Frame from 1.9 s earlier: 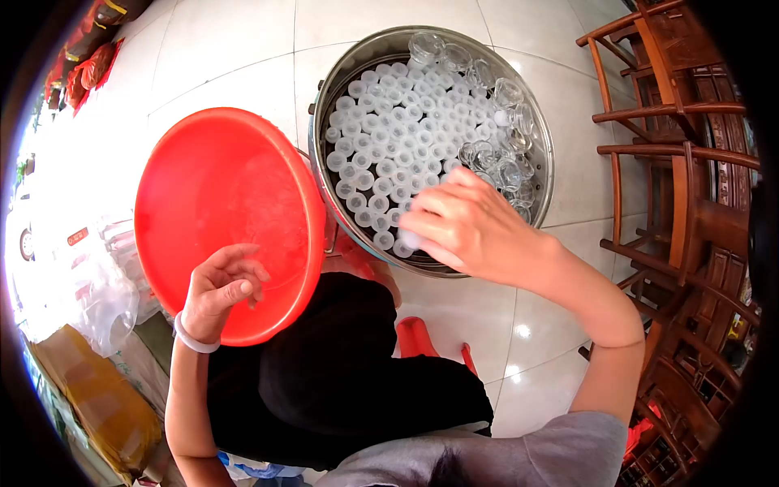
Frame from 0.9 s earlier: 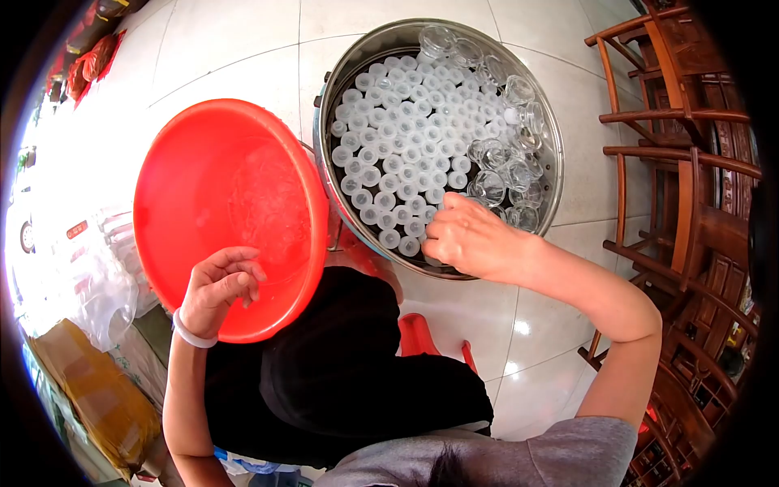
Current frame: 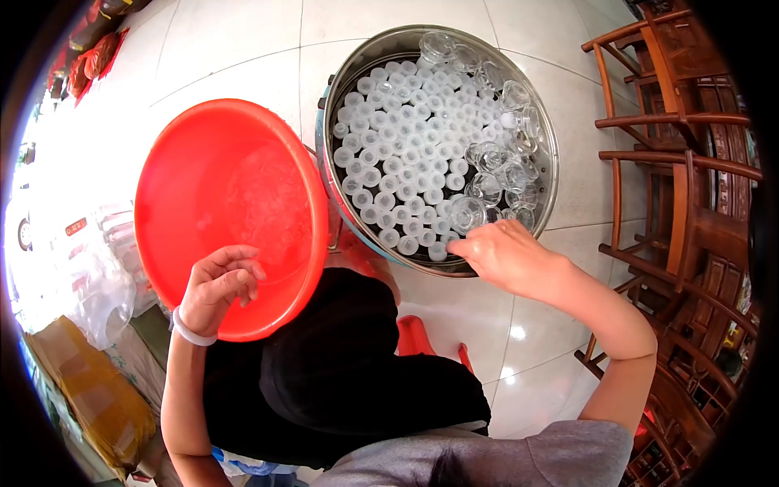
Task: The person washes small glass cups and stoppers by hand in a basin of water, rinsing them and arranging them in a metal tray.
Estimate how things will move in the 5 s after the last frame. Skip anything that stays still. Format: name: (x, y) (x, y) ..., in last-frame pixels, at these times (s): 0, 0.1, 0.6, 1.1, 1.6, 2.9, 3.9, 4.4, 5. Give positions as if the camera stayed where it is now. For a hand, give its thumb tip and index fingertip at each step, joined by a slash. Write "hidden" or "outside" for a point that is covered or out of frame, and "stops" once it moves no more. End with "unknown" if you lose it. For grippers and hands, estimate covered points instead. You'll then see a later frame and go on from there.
small bunch of frosted stoppers: hidden hidden hidden hidden hidden hidden (158, 231) (147, 291) (214, 247)
left hand: (243, 273)/(254, 253) (243, 273)/(254, 254) (244, 270)/(255, 251) (247, 268)/(259, 252) (245, 263)/(256, 251) (176, 259)/(184, 250) (128, 288)/(137, 277) (155, 303)/(148, 280) (154, 279)/(155, 264)
right hand: (474, 255)/(472, 253) (466, 254)/(465, 253) (444, 248)/(451, 245) (444, 258)/(451, 254) (467, 270)/(483, 258) (249, 248)/(257, 229) (162, 243)/(168, 240) (133, 286)/(148, 290) (212, 257)/(216, 248)

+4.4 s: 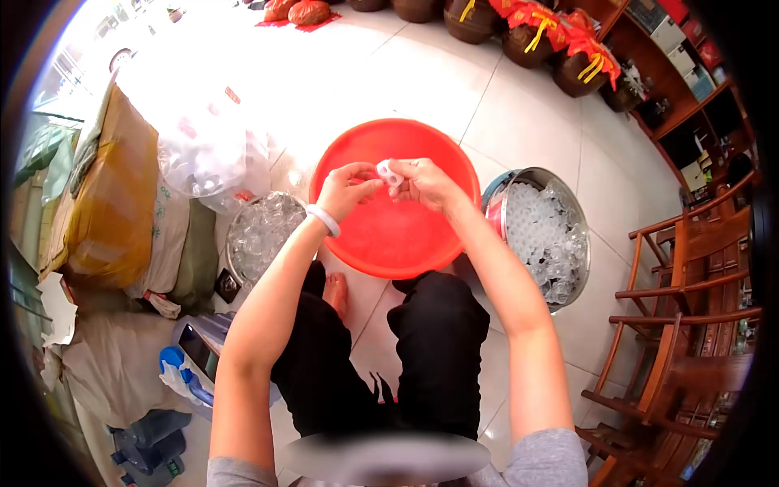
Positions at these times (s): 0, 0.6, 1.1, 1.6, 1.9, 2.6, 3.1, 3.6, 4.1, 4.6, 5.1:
small bunch of frosted stoppers: (389, 173) (397, 202) (563, 218) (513, 251) hidden hidden hidden hidden hidden hidden hidden
left hand: (378, 183)/(374, 172) (362, 177)/(362, 172) (377, 187)/(377, 185) (368, 196)/(367, 194) (366, 199)/(365, 198) unknown
right hand: (392, 161)/(382, 174) (394, 205)/(396, 204) (561, 219)/(559, 212) (515, 259)/(513, 250) (504, 247)/(504, 237) (501, 235)/(500, 221) (500, 242)/(499, 231) (502, 235)/(502, 224) (503, 246)/(502, 232) (499, 247)/(497, 238) (500, 244)/(498, 237)

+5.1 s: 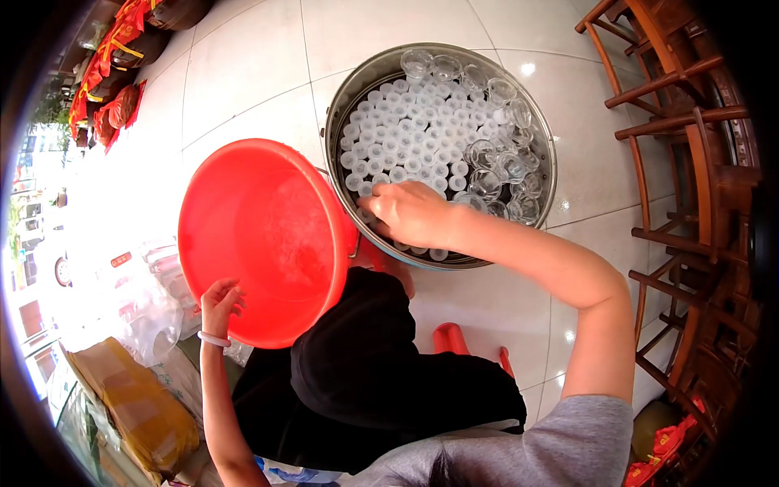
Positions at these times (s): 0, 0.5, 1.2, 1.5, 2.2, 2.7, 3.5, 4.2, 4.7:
right hand: (380, 220)/(373, 210) (369, 204)/(374, 199) (406, 233)/(402, 220) (425, 227)/(425, 216) (423, 246)/(427, 237) (459, 249)/(466, 247) (321, 286)/(310, 271) (275, 230)/(276, 225) (289, 267)/(289, 266)

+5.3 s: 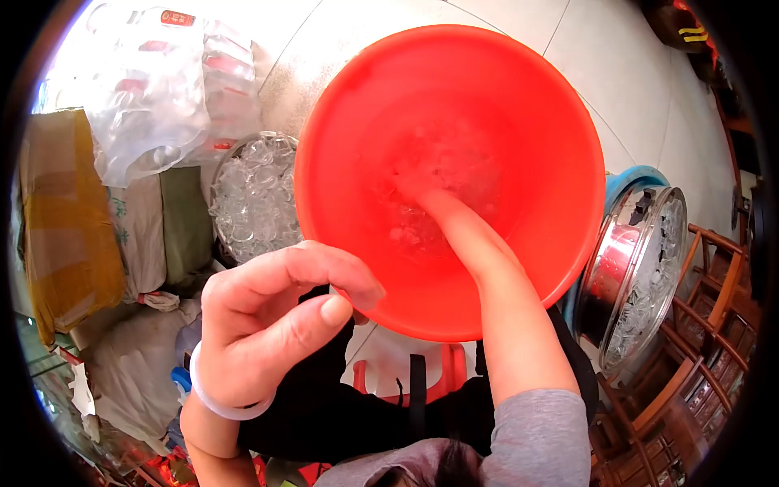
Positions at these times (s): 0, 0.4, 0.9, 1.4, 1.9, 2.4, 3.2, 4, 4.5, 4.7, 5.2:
left hand: (352, 308)/(360, 290) (315, 299)/(332, 283) (294, 326)/(317, 306) (326, 314)/(343, 298) (341, 320)/(353, 300) (345, 325)/(358, 306) (330, 337)/(354, 321) (317, 328)/(344, 314) (343, 335)/(366, 323) (343, 328)/(371, 318) (325, 316)/(355, 305)
right hand: (393, 179)/(388, 166) (428, 155)/(424, 144) (403, 180)/(398, 170) (421, 121)/(407, 121) (431, 118)/(423, 119) (430, 143)/(426, 143) (387, 156)/(390, 157) (367, 154)/(370, 140) (390, 202)/(385, 187) (381, 212)/(380, 202) (390, 228)/(404, 224)

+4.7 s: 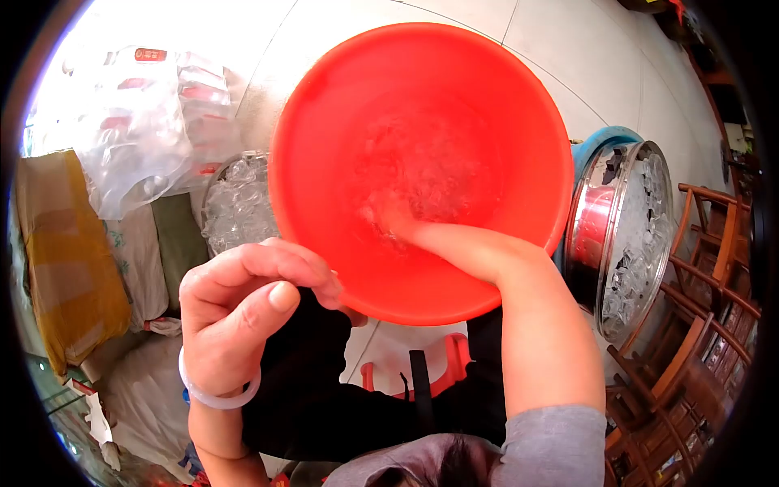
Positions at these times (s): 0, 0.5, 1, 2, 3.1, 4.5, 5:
handful of frosted stoppers: hidden hidden hidden (403, 175) (519, 170) (672, 264) (670, 266)
left hand: (287, 286)/(318, 283) (276, 281)/(306, 274) (341, 276)/(365, 274) (399, 193)/(371, 152) (421, 190)/(405, 169) (639, 173)/(655, 162) (646, 174)/(659, 169)
right hand: (363, 213)/(361, 204) (372, 226)/(385, 221) (412, 200)/(411, 196) (400, 147)/(396, 178) (500, 208)/(507, 178) (668, 267)/(672, 256) (664, 270)/(668, 258)

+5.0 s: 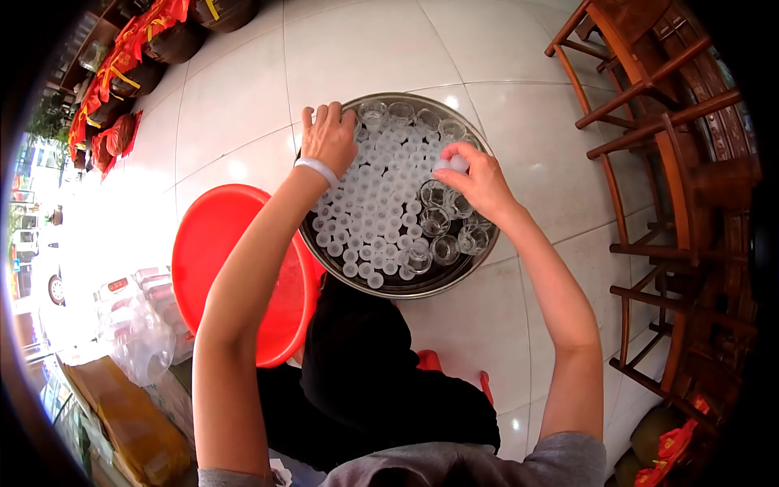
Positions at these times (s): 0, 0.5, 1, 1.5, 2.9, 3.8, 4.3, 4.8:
handful of frosted stoppers: (450, 164) (460, 210) (469, 231) (415, 251) (441, 215) (458, 239) (469, 247) (451, 226)
small clear glass cup: (417, 257) (422, 259) (413, 249) (390, 188) (428, 142) (434, 147) stops
frosted white stopper: hidden hidden hidden hidden (428, 217) (411, 245) (421, 257) (420, 266)
left hand: (344, 139)/(350, 120) (414, 278)/(413, 250) (412, 253)/(409, 234) (391, 185)/(377, 190) (428, 137)/(416, 142) (411, 249)/(414, 238) (415, 263)/(422, 254) (434, 246)/(434, 232)
right hand: (441, 177)/(445, 160) (452, 224)/(451, 204) (459, 244)/(461, 224) (423, 260)/(416, 244) (428, 226)/(431, 204) (453, 219)/(445, 216) (466, 226)/(459, 224) (463, 216)/(452, 214)

